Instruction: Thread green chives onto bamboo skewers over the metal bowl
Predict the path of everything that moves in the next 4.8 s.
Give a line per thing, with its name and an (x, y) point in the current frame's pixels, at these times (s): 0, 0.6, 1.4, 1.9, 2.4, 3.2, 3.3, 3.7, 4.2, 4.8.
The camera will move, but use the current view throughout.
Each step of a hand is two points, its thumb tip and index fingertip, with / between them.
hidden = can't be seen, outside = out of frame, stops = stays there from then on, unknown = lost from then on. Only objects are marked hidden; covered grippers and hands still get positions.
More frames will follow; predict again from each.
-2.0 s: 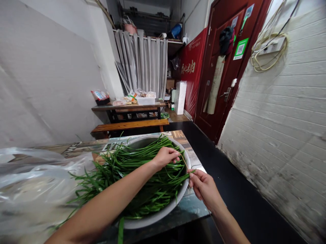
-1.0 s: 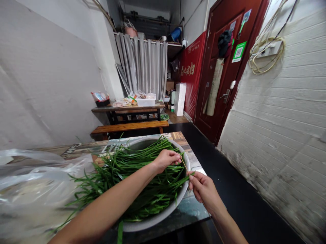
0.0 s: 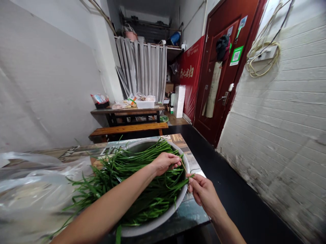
green chive stalk: (179, 159) (188, 173) hidden hidden hidden hidden hidden hidden hidden hidden
left hand: (183, 160)/(182, 162) (188, 170)/(188, 174) (177, 166)/(178, 168) (181, 162)/(181, 161) (181, 161)/(180, 161) (180, 162)/(180, 162) (180, 161)/(179, 161) (181, 161)/(180, 162) (182, 163)/(184, 165) (170, 159)/(171, 160)

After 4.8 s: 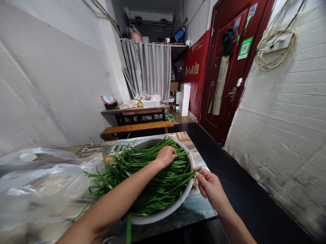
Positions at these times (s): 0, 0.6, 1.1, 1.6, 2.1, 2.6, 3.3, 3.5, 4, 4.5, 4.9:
green chive stalk: (176, 154) (181, 154) (183, 154) (184, 155) hidden hidden hidden hidden hidden hidden hidden
green chive stalk: hidden hidden hidden hidden hidden (175, 156) (180, 153) stops
left hand: (176, 156)/(177, 157) (182, 153)/(182, 155) (183, 155)/(184, 156) (185, 156)/(186, 156) (180, 156)/(182, 156) (175, 159)/(176, 158) (179, 155)/(181, 156) (181, 153)/(182, 155) stops

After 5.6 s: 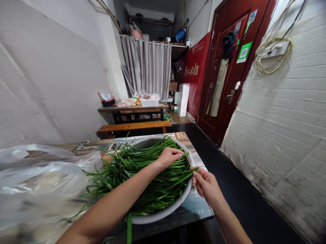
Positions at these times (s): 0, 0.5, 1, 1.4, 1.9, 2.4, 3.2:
green chive stalk: (183, 154) (184, 154) (189, 168) hidden hidden hidden hidden
left hand: (183, 155)/(184, 154) (183, 155)/(185, 154) (189, 170)/(192, 170) (180, 157)/(182, 157) (175, 158)/(177, 156) (181, 156)/(183, 153) (180, 155)/(183, 154)
right hand: (193, 171)/(191, 171) (194, 171)/(191, 171) (194, 171)/(195, 179) (194, 171)/(196, 180) (194, 170)/(196, 179) (192, 170)/(193, 176) (192, 170)/(192, 176)

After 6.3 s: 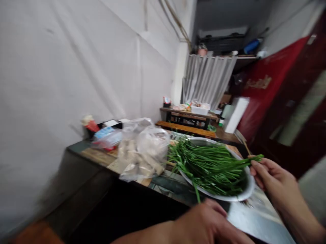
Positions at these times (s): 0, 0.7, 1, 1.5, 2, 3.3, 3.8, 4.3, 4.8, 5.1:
bamboo skewer with threaded chives: (252, 160) (254, 169) (253, 166) (246, 159) (247, 160) (270, 171) (266, 170) (260, 162) (260, 160) (257, 160)
green chive stalk: hidden (229, 154) (228, 153) (236, 145) (236, 145) hidden hidden hidden hidden hidden
green chive stalk: hidden hidden hidden hidden hidden (234, 149) (235, 150) (241, 144) (248, 143) (248, 143)
left hand: (235, 230)/(240, 226) (228, 155)/(226, 156) (226, 152)/(227, 155) (236, 146)/(239, 146) (237, 146)/(238, 147) (233, 151)/(233, 153) (234, 152)/(235, 154) (241, 147)/(245, 144) (253, 143)/(251, 148) (253, 144)/(252, 147)
right hand: (250, 163)/(251, 171) (256, 169)/(251, 170) (254, 165)/(249, 166) (247, 159)/(243, 159) (248, 160)/(244, 159) (270, 171)/(266, 168) (267, 170)/(262, 169) (261, 162)/(259, 170) (261, 160)/(260, 168) (259, 161)/(257, 168)

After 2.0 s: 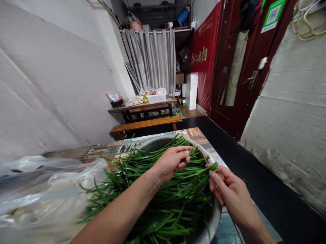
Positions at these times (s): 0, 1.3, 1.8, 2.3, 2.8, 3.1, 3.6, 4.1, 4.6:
bamboo skewer with threaded chives: (209, 169) (238, 173) (234, 179) (225, 182) (224, 175) (221, 175) (226, 176) (242, 186) (235, 181)
green chive stalk: hidden (194, 146) (195, 149) (196, 150) (203, 148) (203, 147) (208, 151) hidden hidden
left hand: (192, 153)/(195, 150) (194, 150)/(195, 151) (195, 153)/(197, 154) (196, 156)/(201, 146) (208, 148)/(209, 153) (209, 148)/(210, 151) (213, 155)/(215, 156) (192, 161)/(193, 159) (202, 155)/(202, 154)
right hand: (211, 172)/(206, 167) (239, 176)/(232, 168) (236, 183)/(229, 177) (228, 185)/(228, 197) (226, 177)/(228, 191) (223, 178)/(224, 189) (228, 178)/(229, 193) (245, 190)/(239, 190) (238, 184)/(240, 199)

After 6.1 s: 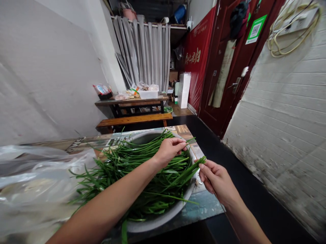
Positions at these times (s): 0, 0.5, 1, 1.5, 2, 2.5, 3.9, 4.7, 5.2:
right hand: (200, 164)/(200, 172) (198, 165)/(199, 175) (198, 165)/(195, 168) (199, 165)/(200, 176) (200, 166)/(199, 174) (199, 166)/(200, 176) (199, 167)/(201, 180) stops

